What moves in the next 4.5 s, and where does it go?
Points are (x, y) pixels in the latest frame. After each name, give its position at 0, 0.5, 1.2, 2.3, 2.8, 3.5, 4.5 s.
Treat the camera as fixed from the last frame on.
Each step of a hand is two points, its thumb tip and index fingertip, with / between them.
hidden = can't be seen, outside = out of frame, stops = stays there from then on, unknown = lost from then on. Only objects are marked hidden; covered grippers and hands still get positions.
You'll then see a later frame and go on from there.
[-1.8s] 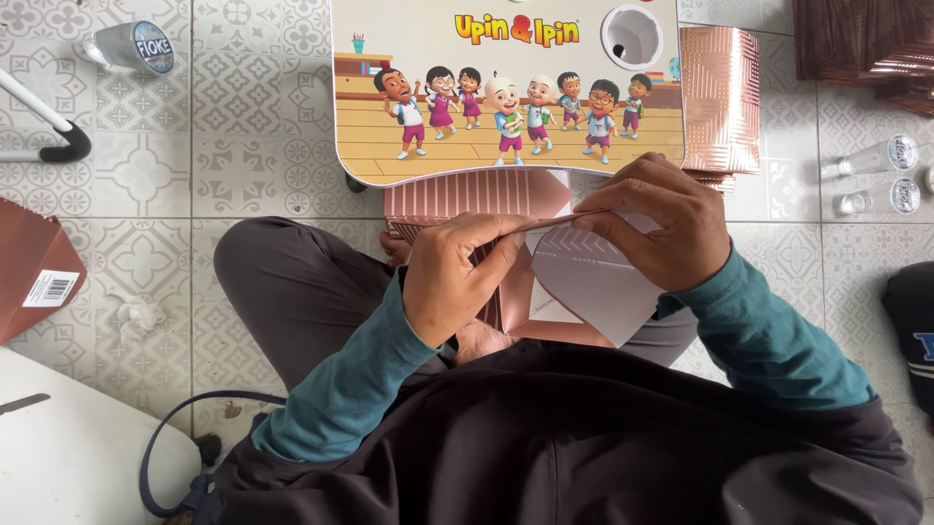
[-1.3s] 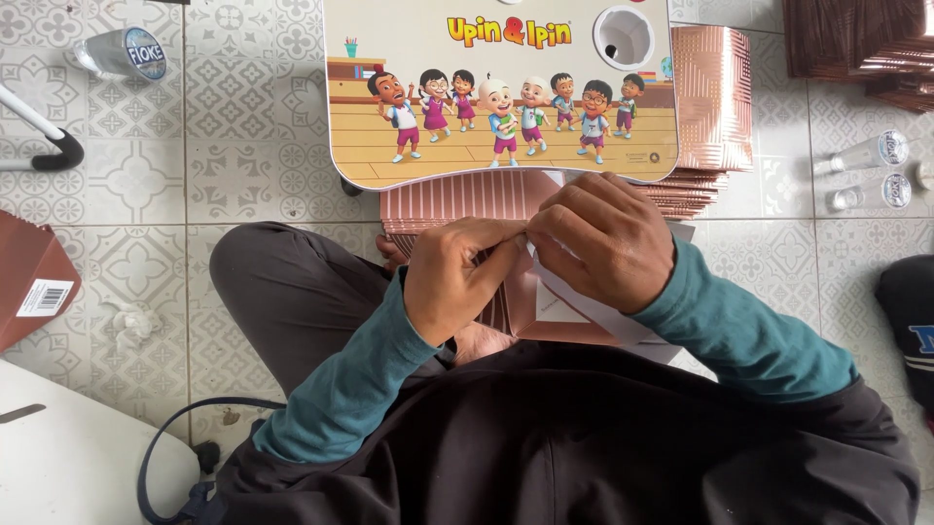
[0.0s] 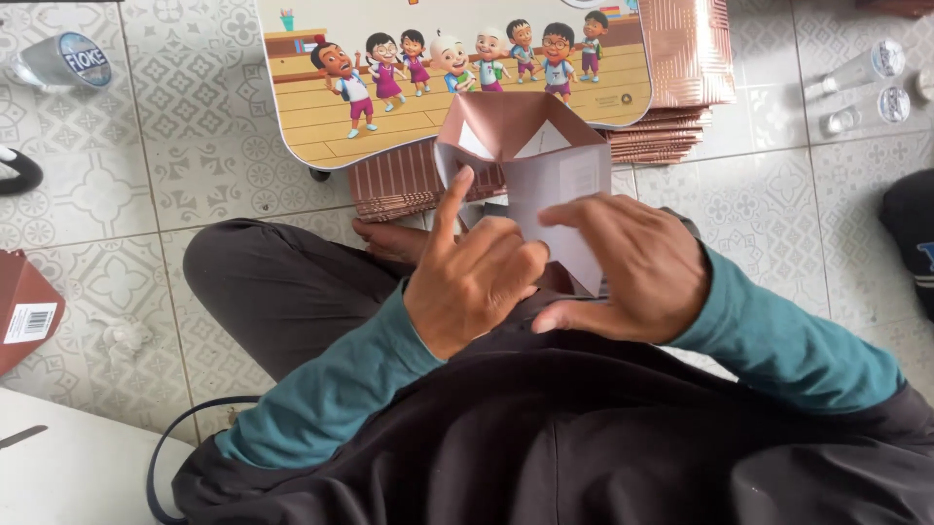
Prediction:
rose-gold patterned paper bag: (522, 190) (531, 186) (526, 159) (524, 138) (506, 141) (464, 222) (490, 207)
left hand: (525, 251)/(530, 258) (527, 260)/(517, 268) (501, 202)/(490, 202) (499, 207)/(483, 226) (485, 207)/(479, 219) (483, 225)/(484, 231) (491, 242)/(491, 252)
right hand: (537, 337)/(550, 219) (566, 279)/(533, 279) (512, 266)/(531, 181) (524, 212)/(512, 220) (551, 211)/(551, 212) (520, 235)/(525, 210) (533, 247)/(526, 240)

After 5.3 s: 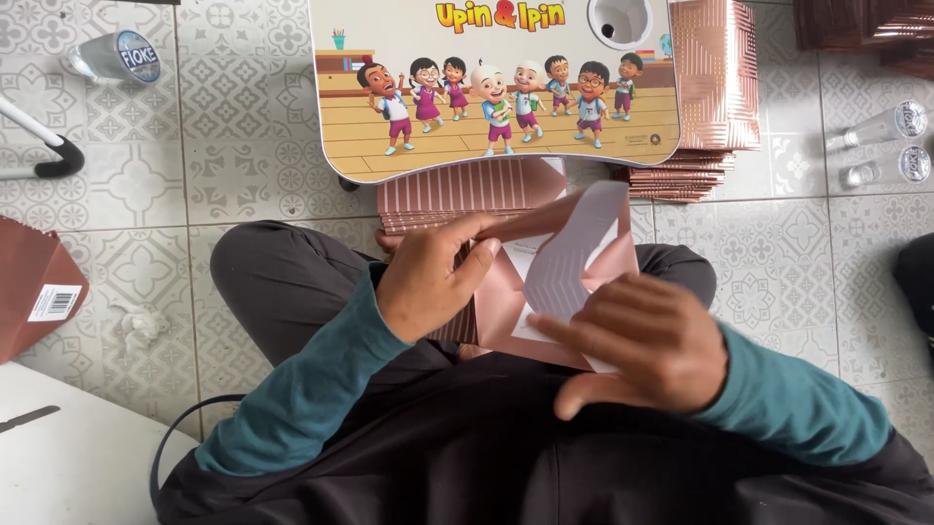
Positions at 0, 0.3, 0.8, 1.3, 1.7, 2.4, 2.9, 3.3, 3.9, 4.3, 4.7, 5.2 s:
rose-gold patterned paper bag: (543, 277) (549, 304) (548, 324) (548, 331) (533, 347) (512, 33) (501, 21) (497, 32) (487, 36) (485, 29) (489, 17) (492, 15)
left hand: (492, 245)/(506, 227) (507, 260)/(523, 249) (518, 264)/(531, 264) (509, 275)/(525, 277) (473, 305)/(499, 284) (446, 82)/(449, 56) (443, 113)/(441, 66) (434, 96)/(442, 84) (434, 104)/(434, 98) (433, 98)/(441, 86) (428, 70)/(422, 38) (434, 63)/(422, 35)
right hand: (552, 401)/(538, 321) (559, 261)/(564, 212) (534, 251)/(535, 256) (587, 254)/(598, 254) (650, 320)/(615, 249) (600, 65)/(597, 56) (564, 82)/(575, 43) (556, 90)/(562, 59) (554, 82)/(549, 76) (549, 86)/(545, 75) (552, 57)/(561, 38) (548, 42)/(566, 23)

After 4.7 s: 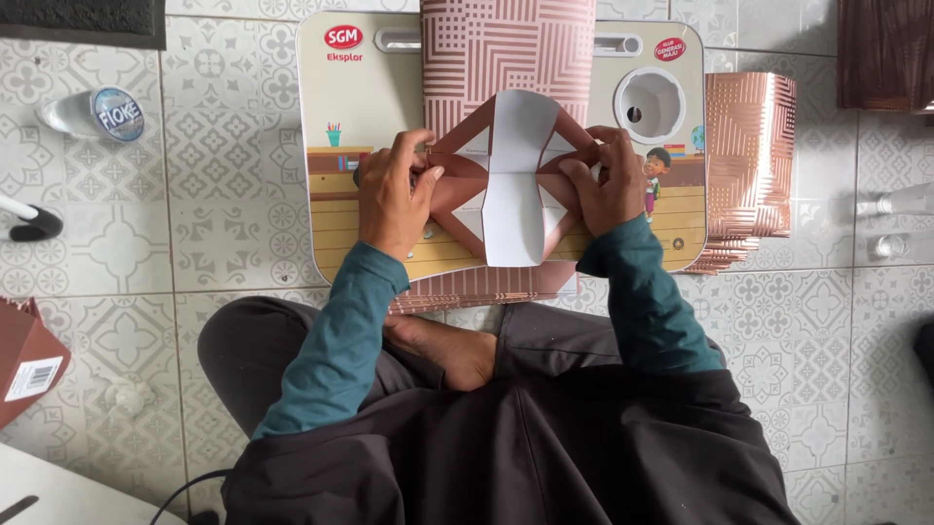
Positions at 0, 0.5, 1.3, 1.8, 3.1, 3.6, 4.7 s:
left hand: (438, 168)/(432, 137) (444, 157)/(432, 130) (439, 159)/(429, 142) (447, 145)/(431, 105) (468, 200)/(440, 130) (465, 171)/(465, 127) (483, 189)/(491, 138)
right hand: (576, 160)/(588, 141) (573, 149)/(595, 131) (576, 148)/(591, 138) (585, 135)/(602, 112) (458, 204)/(448, 161) (513, 194)/(505, 169) (508, 198)/(502, 166)

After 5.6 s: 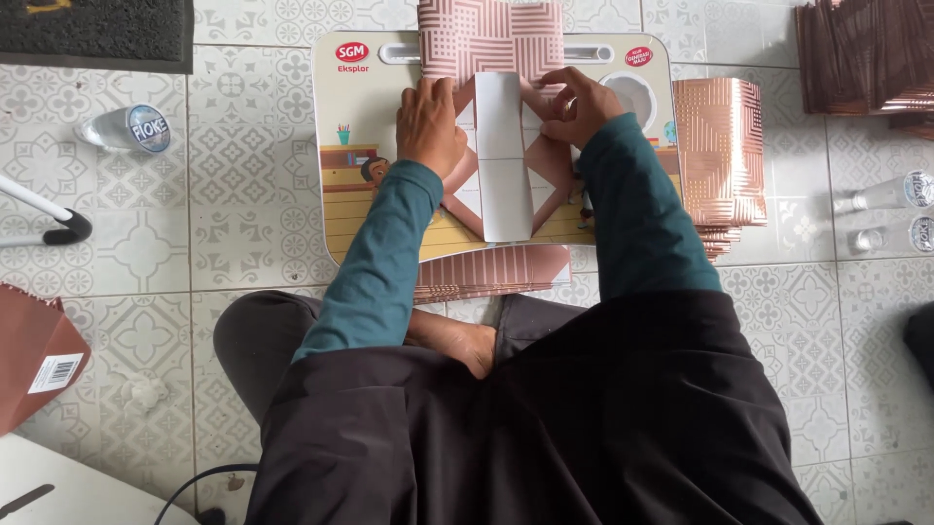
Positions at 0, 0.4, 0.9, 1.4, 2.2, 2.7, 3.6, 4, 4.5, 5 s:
rose-gold patterned paper bag: (496, 105) (496, 100) (493, 104) (492, 101) (491, 107) (492, 109) (493, 112) (489, 123) (494, 122) (498, 105)
left hand: (449, 127)/(449, 95) (442, 128)/(472, 126) (481, 188)/(472, 151) (486, 190)/(472, 156) (478, 189)/(471, 154) (480, 167)/(469, 156) (481, 174)/(471, 153) (475, 252)/(485, 193) (478, 244)/(479, 191) (487, 206)/(470, 193)
right hand: (546, 129)/(543, 86) (552, 131)/(545, 131) (522, 147)/(525, 138) (477, 154)/(457, 139) (561, 150)/(555, 133) (546, 142)/(553, 139) (514, 202)/(510, 175) (515, 265)/(518, 183) (520, 259)/(527, 205) (530, 224)/(543, 196)

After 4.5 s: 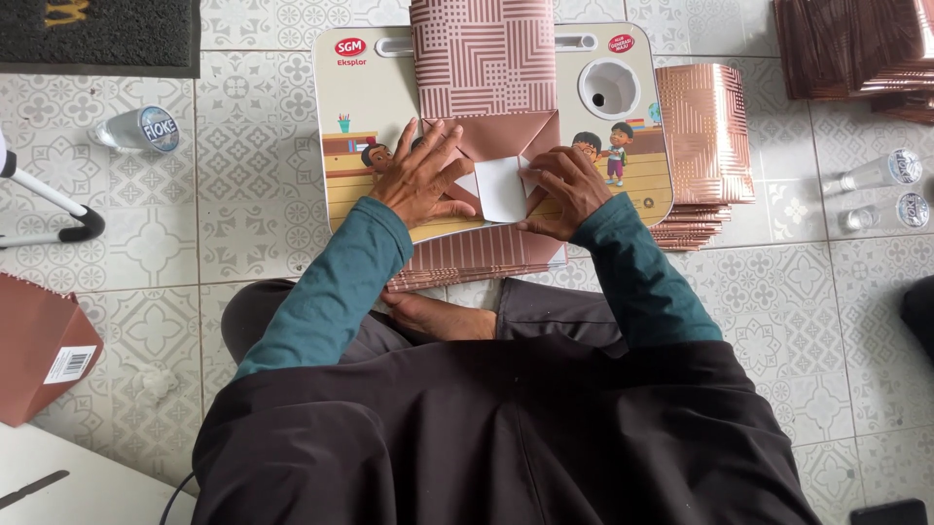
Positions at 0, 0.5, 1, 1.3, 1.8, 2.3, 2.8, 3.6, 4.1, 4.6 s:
left hand: (475, 216)/(474, 165) (483, 179)/(466, 169) (468, 155)/(473, 138) (465, 151)/(481, 135) (492, 154)/(492, 133) (487, 150)/(519, 133) (492, 146)/(518, 132) (492, 153)/(521, 130) stops
right hand: (516, 229)/(520, 176) (524, 193)/(535, 167) (517, 153)/(528, 127) (532, 138)/(530, 130) (556, 148)/(555, 138) (558, 163)/(556, 160) (450, 206)/(440, 172) (499, 187)/(497, 160) (570, 177)/(560, 160) (580, 174)/(574, 170)

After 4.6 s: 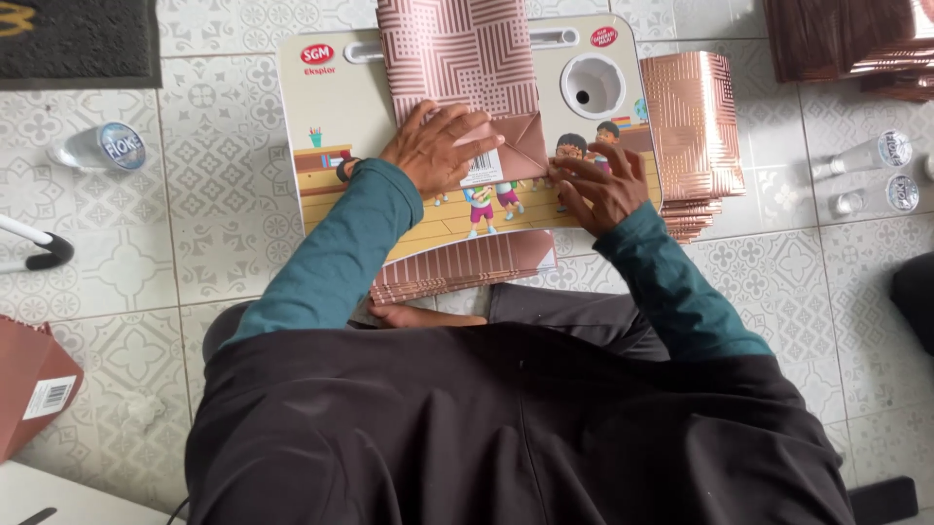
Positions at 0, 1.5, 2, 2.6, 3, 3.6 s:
rose-gold patterned paper bag: (463, 88) (463, 87) (470, 84) (467, 82) (464, 82) (442, 66)
left hand: (463, 163)/(495, 143) (535, 178)/(507, 135) (446, 161)/(409, 128) (444, 161)/(437, 153) (538, 193)/(518, 121) (370, 130)/(354, 116)
right hand: (562, 183)/(556, 178) (531, 152)/(555, 150) (527, 155)/(559, 145) (526, 151)/(558, 136) (537, 142)/(548, 124) (487, 145)/(477, 136)

